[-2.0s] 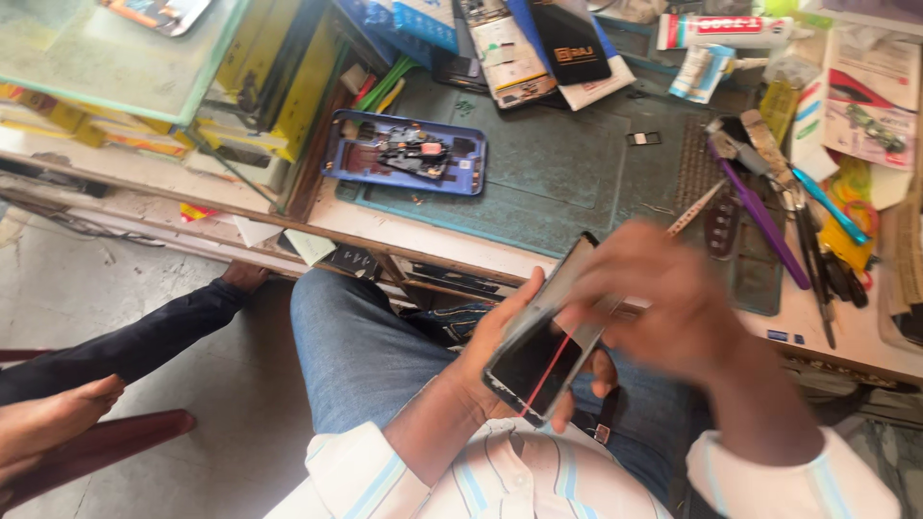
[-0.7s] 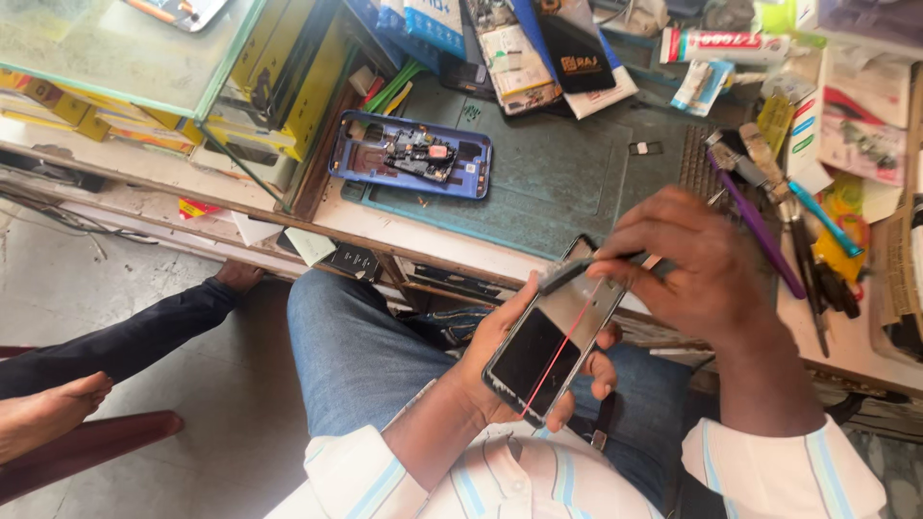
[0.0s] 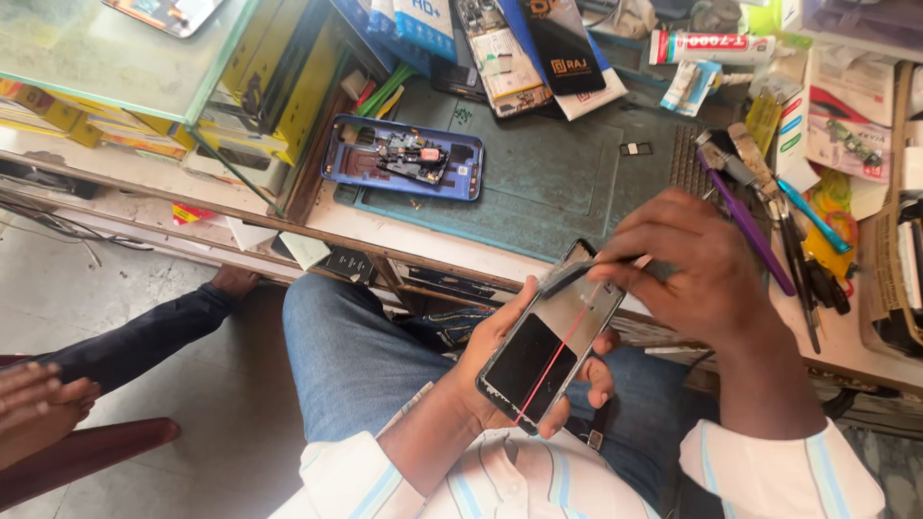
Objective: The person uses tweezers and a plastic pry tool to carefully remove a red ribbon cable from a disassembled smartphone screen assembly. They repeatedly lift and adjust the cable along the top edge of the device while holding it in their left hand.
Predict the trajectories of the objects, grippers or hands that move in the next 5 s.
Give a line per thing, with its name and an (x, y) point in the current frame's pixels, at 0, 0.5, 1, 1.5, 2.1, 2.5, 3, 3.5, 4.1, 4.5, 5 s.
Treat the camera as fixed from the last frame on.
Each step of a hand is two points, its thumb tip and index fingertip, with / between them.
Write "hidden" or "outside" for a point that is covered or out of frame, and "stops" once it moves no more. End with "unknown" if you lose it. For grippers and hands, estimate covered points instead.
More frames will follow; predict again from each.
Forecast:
phone frame with red band: (551, 339) (542, 340) (551, 336) (545, 330) (543, 332) (520, 319) (563, 311) (599, 303) (662, 338) (655, 390) (581, 365)
dark gray cleaning brush: (574, 274) (517, 337) (535, 302) (829, 174) (777, 177) stops
metal tweezers: (690, 215) (690, 215) (690, 215) (690, 215) (665, 235) (660, 242) (681, 206) stops
left hand: (521, 281)/(599, 317) (529, 269)/(584, 334) (536, 268)/(621, 338) (520, 270)/(612, 288) (553, 299)/(574, 267) (508, 271)/(578, 274) (596, 351)/(536, 222) (538, 319)/(554, 279) (580, 362)/(602, 311) (538, 345)/(606, 319) (486, 363)/(505, 339)
right hand: (563, 295)/(577, 276) (551, 330)/(557, 312) (574, 313)/(588, 299) (841, 186)/(856, 167) (707, 230)/(684, 207) (690, 235)/(685, 217) (681, 266)/(653, 222) (672, 286)/(672, 231) (764, 345)/(768, 240) (714, 366)/(734, 320) (710, 378)/(673, 333)

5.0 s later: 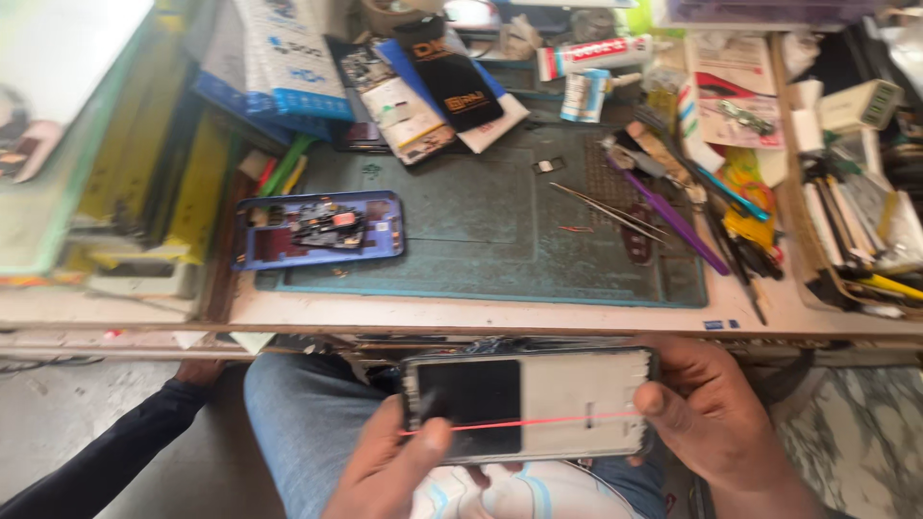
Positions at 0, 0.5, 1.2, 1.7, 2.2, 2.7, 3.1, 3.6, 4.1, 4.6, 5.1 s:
phone frame with red band: (529, 407) (501, 349) (512, 343) (506, 356) (508, 346) (505, 338) (503, 336) (506, 338) (496, 329) (495, 325) (476, 302)
purple toothbrush: (678, 222) (678, 222) (545, 314) (486, 323) (525, 316) (666, 354) (665, 360) (572, 386) (640, 375) (688, 268) (641, 204)
left hand: (434, 428)/(456, 392) (408, 347)/(455, 341) (462, 343)/(482, 335) (461, 345)/(479, 335) (456, 342)/(476, 328) (452, 337)/(475, 331) (452, 339)/(472, 333) (454, 340)/(474, 332) (443, 339)/(463, 327) (442, 339)/(459, 324) (437, 334)/(445, 314)
right hand: (650, 395)/(612, 351) (638, 280)/(637, 265) (575, 318)/(561, 298) (510, 319)/(496, 303) (547, 319)/(533, 301) (680, 352)/(664, 335) (685, 366)/(672, 353) (597, 392)/(590, 377) (664, 373)/(671, 361) (725, 278)/(721, 255) (650, 231)/(651, 213)

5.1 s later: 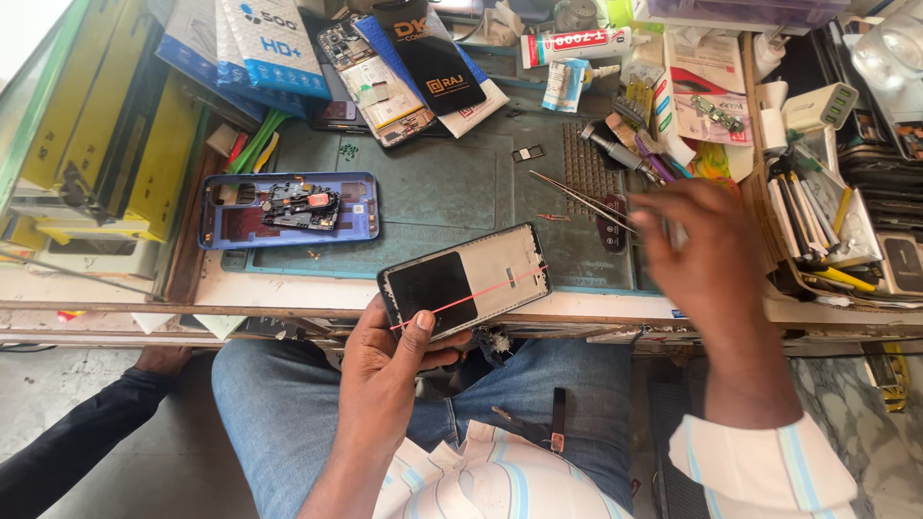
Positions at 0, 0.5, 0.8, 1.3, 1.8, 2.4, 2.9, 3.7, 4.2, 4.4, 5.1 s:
phone frame with red band: (466, 283) (436, 269) (437, 275) (434, 284) (438, 285) (437, 286) (437, 286) (438, 286) (438, 284) (441, 282) (432, 278)
metal tweezers: (584, 200) (586, 206) (642, 202) (581, 238) (566, 247) (561, 246) (548, 253) (551, 255) (549, 241) (562, 237) (581, 203)
left hand: (425, 314)/(432, 294) (415, 316)/(405, 287) (413, 318)/(403, 289) (421, 325)/(406, 304) (420, 327)/(415, 308) (419, 326)/(411, 305) (418, 325)/(408, 302) (420, 323)/(410, 303) (420, 323)/(410, 303) (423, 320)/(411, 292) (417, 316)/(402, 284)
right hand: (639, 217)/(641, 199) (609, 227)/(608, 208) (620, 233)/(622, 211) (555, 259)/(567, 242) (544, 272)/(549, 264) (542, 273)/(547, 264) (534, 277)/(539, 272) (540, 285)/(543, 278) (551, 271)/(552, 265) (567, 266)/(570, 255) (608, 233)/(636, 225)

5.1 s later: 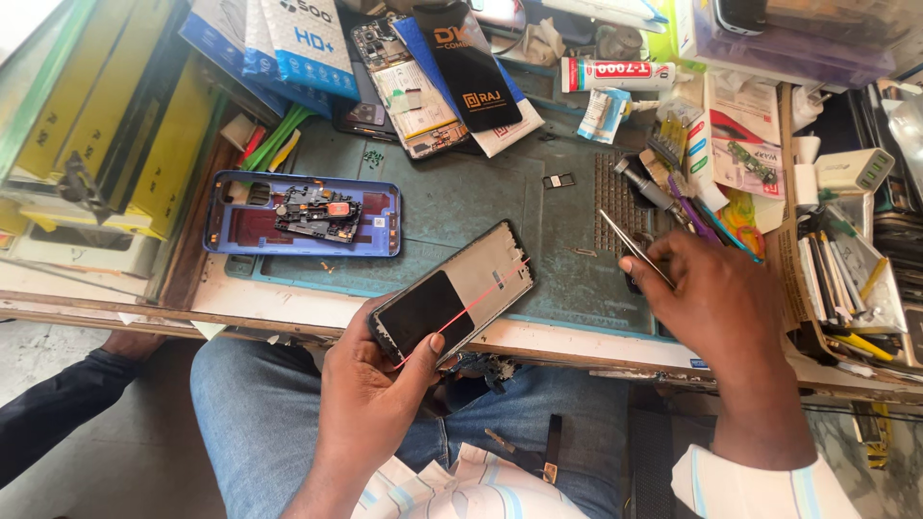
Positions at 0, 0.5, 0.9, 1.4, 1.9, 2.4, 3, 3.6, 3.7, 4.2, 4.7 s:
metal tweezers: (639, 251) (579, 253) stops
small thin metal blade: (583, 252) (577, 252) (546, 282) (539, 292) (531, 294) (527, 301) (522, 304) (527, 302) (522, 307) (499, 330) (544, 302)
right hand: (631, 268)/(659, 263) (587, 265)/(596, 260) (557, 297)/(553, 281) (548, 300)/(544, 287) (541, 301)/(534, 289) (539, 306)/(531, 297) (535, 309)/(529, 301) (536, 307)/(529, 296) (537, 313)/(529, 300) (514, 331)/(508, 322) (530, 328)/(519, 305)

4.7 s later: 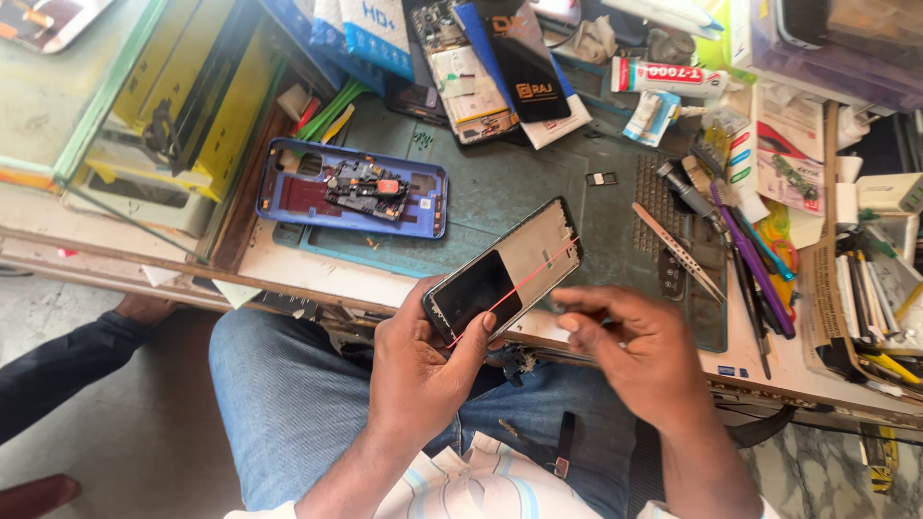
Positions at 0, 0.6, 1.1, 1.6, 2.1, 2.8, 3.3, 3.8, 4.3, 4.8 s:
phone frame with red band: (502, 274) (558, 271) (559, 261) (554, 270) (560, 280) stops
small thin metal blade: (578, 299) (639, 269) (637, 271) (623, 274) (558, 257) (554, 255) (553, 253) (545, 255) (553, 252) (561, 247)
left hand: (487, 317)/(478, 285) (546, 302)/(538, 273) (547, 300)/(504, 204) (527, 320)/(483, 223) (529, 349)/(492, 252) stops
right hand: (565, 322)/(555, 299) (647, 285)/(649, 266) (646, 283)/(646, 266) (632, 290)/(634, 275) (569, 269)/(573, 255) (557, 260)/(560, 251) (556, 256)/(558, 251) (551, 257)/(554, 250) (554, 257)/(557, 250) (567, 250)/(570, 246)

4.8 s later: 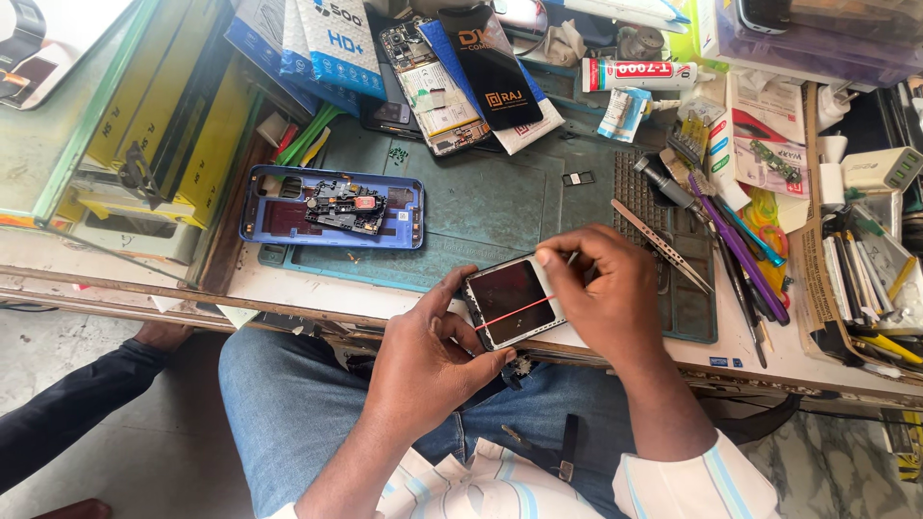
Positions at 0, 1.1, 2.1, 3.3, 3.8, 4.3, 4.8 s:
phone frame with red band: (537, 291) (538, 297) (533, 311) stops
small thin metal blade: (538, 252) (578, 248) (555, 279) (536, 287) (551, 285) (543, 286) (572, 285)
left hand: (505, 357)/(469, 264) (509, 358)/(469, 275) (490, 338)/(460, 283) (491, 343)/(460, 290) stops
right hand: (544, 255)/(547, 251) (582, 247)/(586, 244) (562, 281)/(565, 272) (543, 289)/(544, 279) (555, 293)/(557, 283) (556, 292)/(552, 280) (585, 292)/(576, 280)

